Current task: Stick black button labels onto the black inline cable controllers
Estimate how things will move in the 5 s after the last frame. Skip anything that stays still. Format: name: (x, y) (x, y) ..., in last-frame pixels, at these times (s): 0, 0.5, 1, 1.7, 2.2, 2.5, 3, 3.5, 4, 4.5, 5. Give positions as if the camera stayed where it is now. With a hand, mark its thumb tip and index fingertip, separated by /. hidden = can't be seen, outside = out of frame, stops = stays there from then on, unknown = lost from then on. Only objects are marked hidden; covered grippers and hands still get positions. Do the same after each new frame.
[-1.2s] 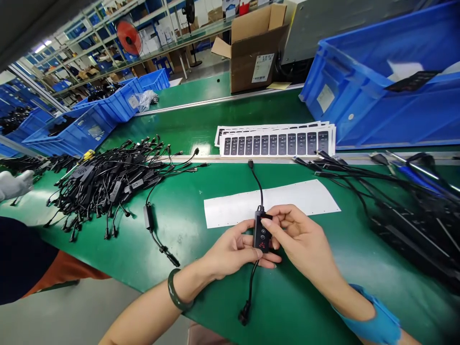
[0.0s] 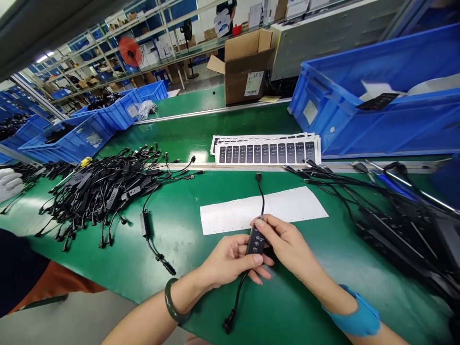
empty white backing sheet: (263, 210) (263, 210) (263, 210) (361, 19) hidden hidden hidden hidden hidden hidden hidden
sheet of black button labels: (267, 152) (267, 152) (267, 152) (267, 152) (252, 149) (251, 143) (226, 286) (251, 301) (256, 294) (241, 281) (243, 273)
left hand: (268, 258)/(269, 250) (259, 242)/(262, 246) (232, 229)/(236, 214) (222, 225)/(231, 217) unknown
right hand: (255, 221)/(252, 230) (248, 231)/(243, 214) (360, 206)/(344, 184) (451, 1)/(416, 4) (257, 144)/(257, 136) (257, 132)/(258, 130) (248, 233)/(252, 242) (257, 275)/(259, 285) (260, 274)/(257, 283) (260, 277)/(263, 288) (278, 275)/(282, 289)

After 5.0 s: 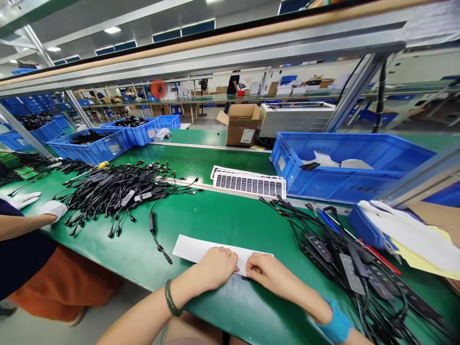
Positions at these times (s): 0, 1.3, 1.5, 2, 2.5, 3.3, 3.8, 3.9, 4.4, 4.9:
left hand: (237, 268)/(232, 263) (248, 273)/(240, 266) (249, 277)/(240, 268) (247, 267)/(241, 266) (218, 259)/(216, 263) (197, 259)/(198, 261) (184, 257)/(192, 257) (189, 258)/(198, 254) (208, 250)/(206, 252) (210, 251)/(208, 249)
right hand: (250, 269)/(251, 280) (269, 281)/(266, 283) (268, 280)/(267, 283) (257, 265)/(258, 273) (248, 262)/(253, 270) (216, 253)/(215, 261) (214, 252)/(218, 261) (214, 252)/(217, 261) (221, 250)/(223, 256) (237, 248)/(243, 253)

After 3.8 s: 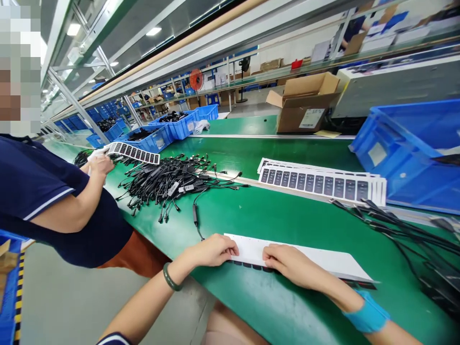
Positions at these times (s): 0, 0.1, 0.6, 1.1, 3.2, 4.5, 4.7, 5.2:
sheet of black button labels: (287, 260) (288, 261) (285, 260) (282, 255) (278, 217) stops
black inline cable controller: (195, 215) (195, 215) (195, 215) (195, 215) (188, 208) (311, 248) stops
left hand: (229, 255)/(238, 258) (236, 258)/(245, 256) (257, 253)/(255, 256) (260, 255)/(257, 252) (197, 205)/(193, 204) (325, 265)/(320, 242) stops
right hand: (266, 258)/(271, 269) (266, 258)/(270, 269) (275, 258)/(278, 265) (298, 260)/(307, 268) unknown

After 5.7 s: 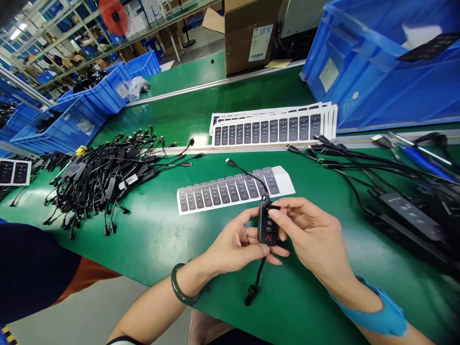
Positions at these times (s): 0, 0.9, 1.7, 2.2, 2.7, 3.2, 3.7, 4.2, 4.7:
black button label: (270, 225) (270, 226) (267, 224) (262, 216) hidden hidden hidden hidden hidden
black inline cable controller: hidden hidden hidden hidden hidden hidden hidden (116, 179) (225, 207)
black button label: (271, 180) (271, 180) (271, 180) (271, 180) (271, 180) (271, 180) (277, 181) (286, 183) (348, 198)
left hand: (280, 249)/(275, 213) (283, 248)/(273, 213) (280, 236)/(276, 232) (266, 221)/(270, 222) (242, 226)/(240, 199) (238, 218)/(230, 191) (190, 189)/(187, 173) (127, 180)/(124, 175) (238, 226)/(236, 195)
right hand: (269, 210)/(272, 209) (269, 210)/(272, 208) (267, 203)/(257, 201) (258, 211)/(253, 192) unknown

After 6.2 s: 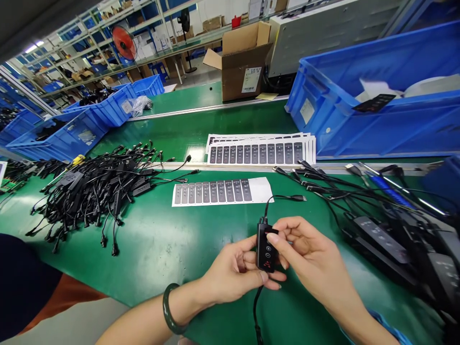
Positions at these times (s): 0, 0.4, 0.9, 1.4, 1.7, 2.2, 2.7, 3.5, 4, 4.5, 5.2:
black button label: (269, 248) (268, 249) (267, 249) (263, 242) (266, 251) (258, 240) hidden hidden hidden hidden hidden
black inline cable controller: hidden hidden hidden hidden hidden hidden hidden hidden hidden (121, 203) (264, 236)
black button label: (247, 190) (247, 190) (247, 190) (247, 190) (247, 190) (247, 190) (247, 190) (247, 190) (258, 194) (276, 201) (292, 237)
left hand: (281, 279)/(278, 237) (280, 277)/(278, 237) (281, 274)/(277, 237) (283, 281)/(280, 250) (277, 270)/(276, 258) (265, 248)/(266, 253) (216, 226)/(216, 204) (224, 229)/(217, 206) (203, 216)/(194, 196) (129, 201)/(124, 198) (283, 269)/(276, 228)
right hand: (268, 234)/(273, 235) (267, 234)/(272, 234) (266, 236)/(270, 236) (253, 247)/(265, 211) (266, 229)/(271, 210) (259, 238)/(255, 219) outside (250, 183)/(249, 180) unknown

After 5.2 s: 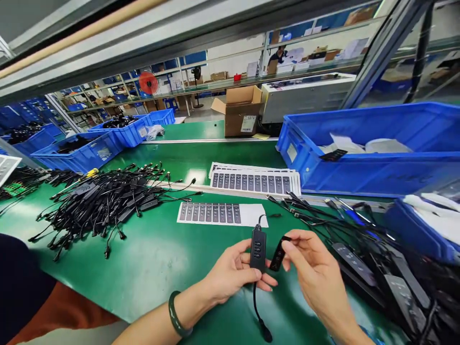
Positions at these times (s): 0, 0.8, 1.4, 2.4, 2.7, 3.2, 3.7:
black inline cable controller: (258, 250) (265, 258) (265, 259) (265, 259) (264, 260) (263, 256) (257, 258)
black button label: (280, 253) (269, 259) (268, 259) (268, 260) (267, 261) (264, 256) (258, 257)
left hand: (272, 276)/(268, 245) (278, 286)/(278, 252) (277, 285)/(277, 252) (278, 282)/(277, 251) (279, 282)/(277, 252) (279, 289)/(277, 261) (263, 258)/(267, 269)
right hand: (285, 240)/(286, 238) (269, 246)/(271, 246) (268, 245)/(270, 245) (267, 248)/(269, 247) (266, 247)/(269, 246) (254, 265)/(260, 233) (263, 249)/(254, 236)

